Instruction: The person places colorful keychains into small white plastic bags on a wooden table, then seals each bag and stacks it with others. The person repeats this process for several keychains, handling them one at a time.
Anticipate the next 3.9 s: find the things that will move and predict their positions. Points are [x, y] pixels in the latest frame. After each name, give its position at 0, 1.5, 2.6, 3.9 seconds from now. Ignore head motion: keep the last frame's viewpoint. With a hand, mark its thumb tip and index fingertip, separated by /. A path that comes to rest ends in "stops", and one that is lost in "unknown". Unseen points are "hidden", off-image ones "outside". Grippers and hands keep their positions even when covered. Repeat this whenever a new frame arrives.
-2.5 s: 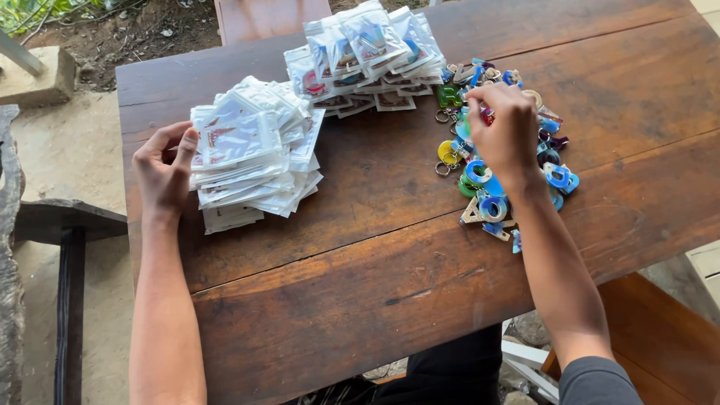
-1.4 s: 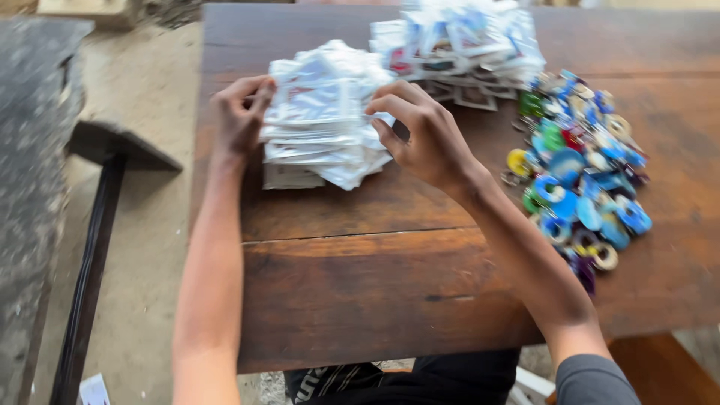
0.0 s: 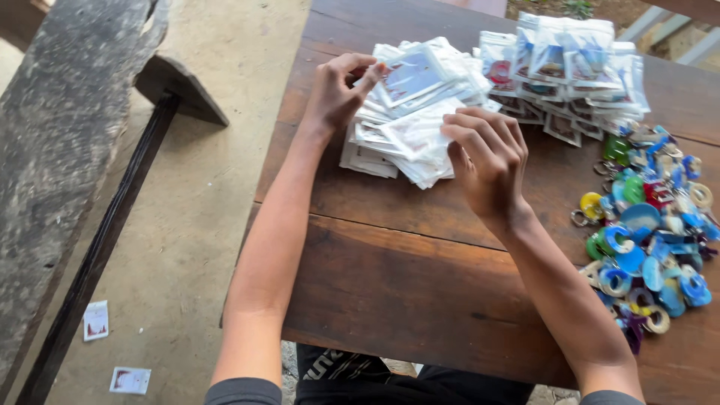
white plastic bag with red temple print: [425, 129] [490, 192] [583, 241] [527, 266]
left hand: [385, 70]/[379, 63] [403, 80]/[385, 41] [485, 146]/[458, 109] [488, 148]/[459, 108]
right hand: [455, 126]/[445, 134] [532, 190]/[517, 188] [642, 188]/[627, 186] [537, 214]/[536, 213]

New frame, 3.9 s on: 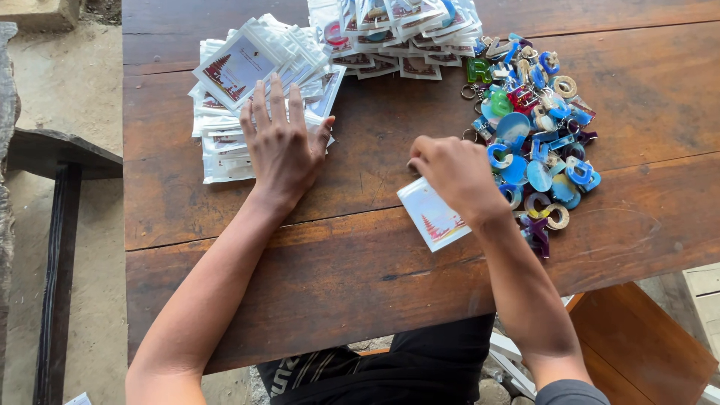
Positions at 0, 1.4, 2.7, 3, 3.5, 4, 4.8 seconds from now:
white plastic bag with red temple print: [434, 211] [472, 196] [471, 192] [474, 190] [474, 192] [458, 182] [458, 182]
right hand: [412, 162]/[414, 161] [477, 144]/[472, 123] [480, 136]/[468, 124] [484, 138]/[475, 127] [485, 139]/[478, 127] [474, 136]/[474, 126] [506, 108]/[497, 95]

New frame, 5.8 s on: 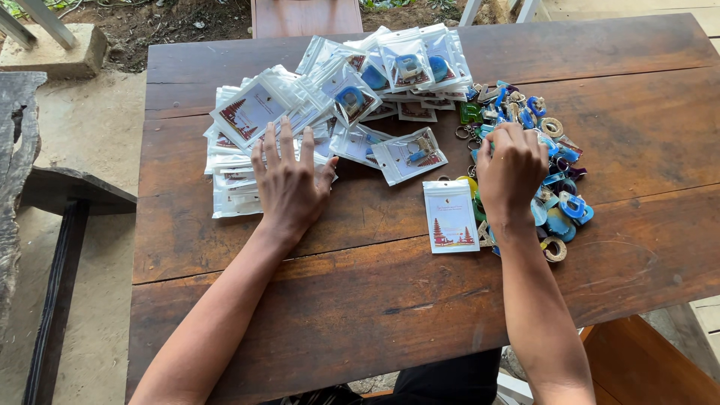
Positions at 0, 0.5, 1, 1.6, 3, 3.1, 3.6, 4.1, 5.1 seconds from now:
white plastic bag with red temple print: [451, 216] [451, 216] [451, 216] [449, 219] [373, 228] [373, 228] [362, 218] [377, 217] [368, 184]
round teal keychain: [486, 146] [464, 132] [379, 189] [379, 187] [379, 177] [388, 165] [397, 161] [396, 162] [386, 166]
left hand: [336, 160]/[307, 132] [336, 156]/[307, 130] [388, 195]/[385, 170] [370, 182]/[384, 172] [366, 178]/[371, 168] [377, 188]/[370, 165] [411, 245]/[411, 235] [400, 240]/[396, 183] [386, 192]/[370, 159]
right hand: [489, 143]/[490, 141] [473, 129]/[471, 128] [390, 180]/[385, 179] [444, 202]/[441, 170] [384, 181]/[382, 179] [400, 169]/[395, 172] [405, 163]/[407, 166] [404, 164]/[405, 167] [401, 166]/[403, 163]

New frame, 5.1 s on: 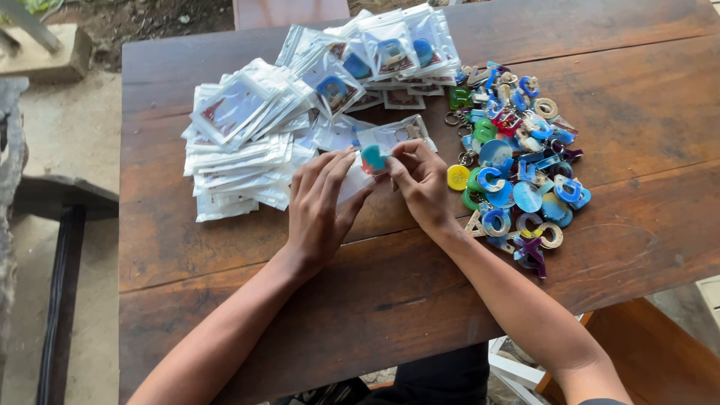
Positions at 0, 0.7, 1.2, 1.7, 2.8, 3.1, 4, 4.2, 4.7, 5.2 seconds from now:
white plastic bag with red temple print: [353, 180] [360, 183] [362, 184] [360, 186] [361, 182] [362, 181] [358, 180] [369, 165] stops
round teal keychain: [374, 159] [371, 168] [370, 181] [366, 188] [362, 174] [359, 179] [349, 182] [355, 170] [355, 172] [350, 175]
left hand: [373, 187]/[354, 154] [378, 190]/[364, 158] [380, 198]/[369, 163] [378, 199]/[371, 167] [373, 204]/[351, 151] [371, 202]/[356, 155] [376, 203]/[352, 148] [370, 196]/[341, 141] [366, 190]/[343, 146] [364, 191]/[345, 149]
right hand: [390, 158]/[391, 155] [377, 161]/[372, 162] [375, 172]/[372, 165] [364, 182]/[365, 174] [371, 172]/[378, 169] [371, 175]/[374, 175] [382, 165]/[364, 176] [409, 143]/[384, 152] [384, 158]/[372, 163] [377, 166]/[365, 166]

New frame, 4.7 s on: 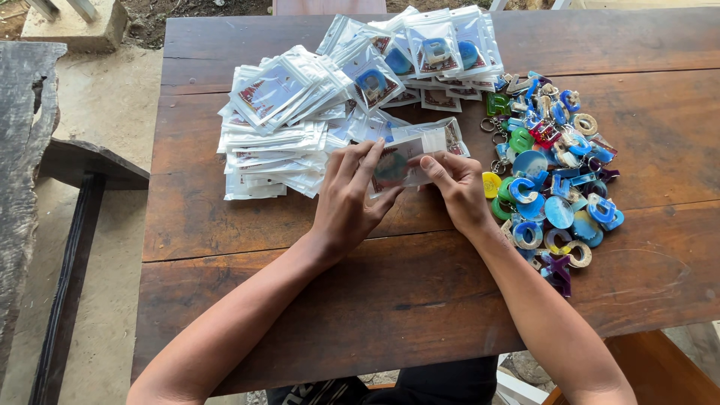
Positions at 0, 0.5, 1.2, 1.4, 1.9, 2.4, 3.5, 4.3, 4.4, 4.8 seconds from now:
white plastic bag with red temple print: [405, 161] [401, 163] [406, 160] [405, 160] [405, 160] [415, 165] [431, 41] [435, 34] [433, 31] [429, 30]
round teal keychain: [390, 166] [385, 169] [390, 169] [391, 169] [391, 170] [400, 179] [437, 57] [440, 43] hidden hidden
left hand: [399, 186]/[383, 138] [397, 186]/[384, 142] [376, 167]/[351, 124] [368, 159]/[357, 133] [373, 164]/[359, 137] [382, 174]/[379, 144] [374, 172]/[379, 163] [379, 175]/[383, 157] [379, 176]/[384, 156] [376, 175]/[386, 149]
right hand: [422, 155]/[408, 159] [414, 163]/[400, 162] [423, 156]/[413, 157] [423, 154]/[412, 154] [438, 149]/[438, 144] [440, 150]/[458, 133] [454, 40]/[442, 20] [412, 36]/[440, 33] [414, 37]/[442, 28] [406, 43]/[435, 25]

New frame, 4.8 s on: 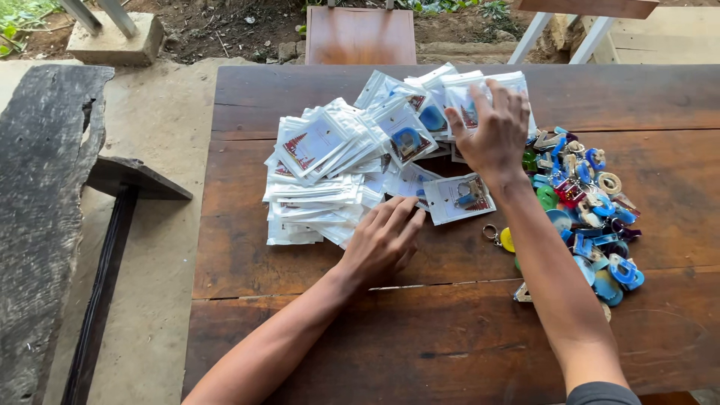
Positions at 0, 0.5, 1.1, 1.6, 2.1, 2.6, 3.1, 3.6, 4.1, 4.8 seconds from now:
bag with chunky blue keychain: [404, 135] [404, 135] [404, 135] [402, 131] [498, 95] hidden hidden hidden hidden hidden
bag with blue letter keychain: [380, 93] [380, 93] [380, 93] [380, 93] [380, 93] [380, 96] [387, 88] [526, 70] [504, 85] [505, 89]
left hand: [412, 233]/[423, 211] [411, 232]/[421, 215] [416, 231]/[423, 218] [415, 234]/[418, 226] stops
right hand: [444, 109]/[472, 89] [434, 126]/[471, 84] [409, 161]/[406, 107] [422, 142]/[397, 127] [503, 123]/[486, 86] [385, 122]/[392, 81] [395, 115]/[403, 73] [520, 87]/[548, 77] [489, 96]/[528, 88] [450, 207]/[425, 158]

